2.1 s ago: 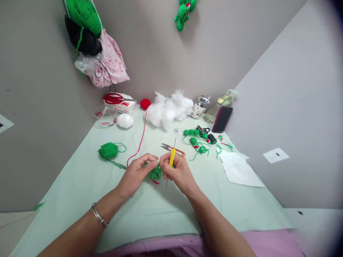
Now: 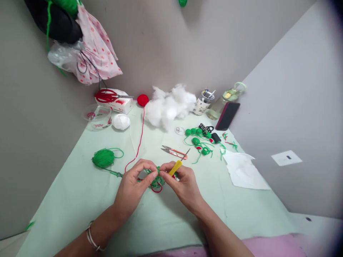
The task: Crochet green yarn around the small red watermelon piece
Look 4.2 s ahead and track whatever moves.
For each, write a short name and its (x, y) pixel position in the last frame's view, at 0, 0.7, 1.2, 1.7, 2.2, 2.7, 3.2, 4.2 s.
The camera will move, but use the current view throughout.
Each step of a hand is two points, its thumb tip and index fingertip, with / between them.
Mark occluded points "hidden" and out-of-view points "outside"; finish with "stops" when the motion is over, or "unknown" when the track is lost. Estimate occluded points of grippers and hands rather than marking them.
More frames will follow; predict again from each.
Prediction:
yellow-handled crochet hook: (175, 168) (182, 159) (186, 157) (180, 159) (183, 156) (186, 156) (179, 161) (179, 160)
tangled green yarn: (157, 180) (153, 167) (153, 169) (155, 165) (157, 166) (155, 167) (154, 166) (158, 166)
left hand: (155, 171)/(155, 175) (149, 158)/(147, 160) (158, 162)/(157, 169) (160, 161)/(162, 164) (157, 159)/(158, 164) (165, 167)/(163, 171) (161, 163)/(161, 166) (159, 162)/(160, 162)
right hand: (161, 173)/(159, 174) (169, 165)/(170, 167) (172, 161)/(173, 164) (166, 163)/(165, 167) (172, 160)/(174, 164) (173, 156)/(175, 162) (166, 165)/(166, 165) (167, 161)/(166, 166)

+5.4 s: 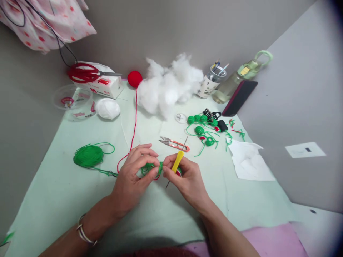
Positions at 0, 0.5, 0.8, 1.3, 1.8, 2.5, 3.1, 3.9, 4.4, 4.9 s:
yellow-handled crochet hook: (177, 161) (176, 165) (176, 166) (176, 166) (174, 168) (177, 166) (180, 161) (178, 164) (178, 163) (180, 162)
right hand: (162, 167)/(164, 168) (165, 168)/(164, 171) (165, 169)/(164, 173) (165, 168)/(164, 170) (166, 170)/(165, 174) (167, 171)/(167, 175) (168, 173)/(169, 173) (167, 174)/(168, 176) (168, 177)/(169, 176) (166, 173)/(169, 174)

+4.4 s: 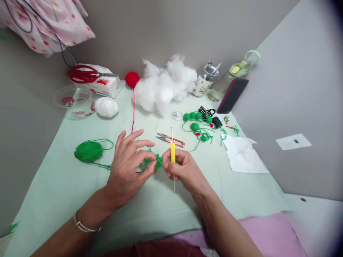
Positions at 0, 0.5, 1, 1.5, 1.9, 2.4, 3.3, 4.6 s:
left hand: (148, 157)/(152, 161) (154, 160)/(158, 163) (146, 153)/(149, 154) (154, 161)/(158, 163) stops
right hand: (163, 166)/(164, 165) (161, 162)/(164, 164) (162, 163)/(165, 164) (160, 162)/(163, 164) (158, 165)/(161, 165) (163, 163)/(163, 164) (163, 163)/(164, 167) (165, 154)/(166, 157)

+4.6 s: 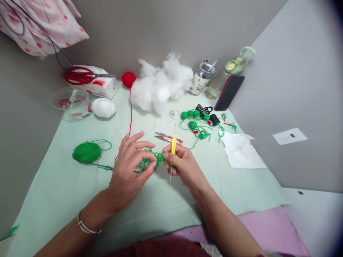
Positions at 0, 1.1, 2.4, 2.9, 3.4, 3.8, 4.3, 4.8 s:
yellow-handled crochet hook: (174, 148) (173, 150) (179, 147) (205, 146) (208, 151) (217, 156) (199, 145) (195, 144)
small crocheted watermelon piece: hidden hidden hidden hidden (195, 163) (189, 158) (172, 150) (169, 143)
tangled green yarn: (151, 161) (148, 162) (154, 163) (57, 132) (99, 137) stops
left hand: (150, 159)/(153, 162) (158, 161)/(158, 163) (146, 152)/(150, 144) (12, 115)/(49, 113) (128, 143)/(126, 140) (100, 107)/(115, 122) (171, 151)/(170, 123) (167, 140)/(163, 121)
right hand: (162, 153)/(163, 156) (160, 155)/(162, 158) (167, 148)/(168, 152) (202, 129)/(192, 138) (207, 147)/(195, 147) (218, 151)/(205, 149) (197, 142)/(185, 140) (187, 142)/(179, 136)

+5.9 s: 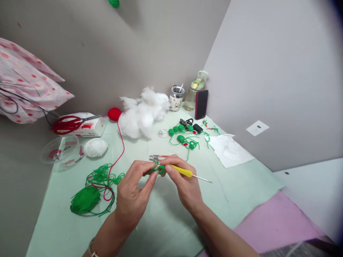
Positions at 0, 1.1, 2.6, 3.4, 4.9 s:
yellow-handled crochet hook: (181, 171) (182, 173) outside (144, 156) (177, 166)
small crocheted watermelon piece: (160, 170) (164, 169) (55, 168) (128, 170) (154, 171)
orange thread snips: (161, 157) (161, 157) (146, 170) (149, 162) (149, 162)
left hand: (154, 172)/(158, 169) (153, 169)/(151, 175) (59, 161)/(66, 162) (131, 169)/(135, 168) (152, 170)/(152, 171)
right hand: (164, 167)/(161, 166) (165, 166)/(161, 166) (150, 168)/(146, 168) (149, 184)/(150, 150) (160, 166)/(161, 166)

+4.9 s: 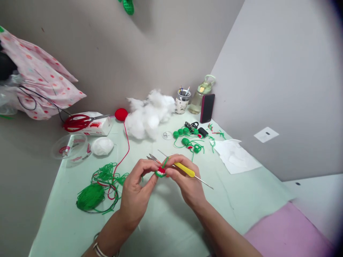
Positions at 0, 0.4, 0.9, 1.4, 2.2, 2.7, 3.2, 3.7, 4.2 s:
yellow-handled crochet hook: (184, 169) (183, 170) (184, 172) (184, 175) (186, 167) (183, 167) (185, 165) (186, 163) (189, 159)
small crocheted watermelon piece: (160, 173) (161, 171) (163, 176) (161, 187) (169, 178) (163, 181) (166, 176) (171, 174) (175, 166)
left hand: (158, 172)/(159, 172) (156, 169)/(159, 167) (162, 174)/(164, 173) (164, 182)/(157, 184) (149, 167)/(148, 173) (155, 172)/(150, 176) (150, 159)/(156, 165) (148, 159)/(145, 168) (134, 157)/(129, 160)
right hand: (166, 168)/(168, 168) (164, 171)/(169, 169) (164, 176)/(168, 174) (163, 189)/(168, 182) (170, 177)/(175, 172) (166, 179)/(172, 174) (168, 175)/(175, 171) (172, 171)/(179, 167) (174, 164)/(180, 163)

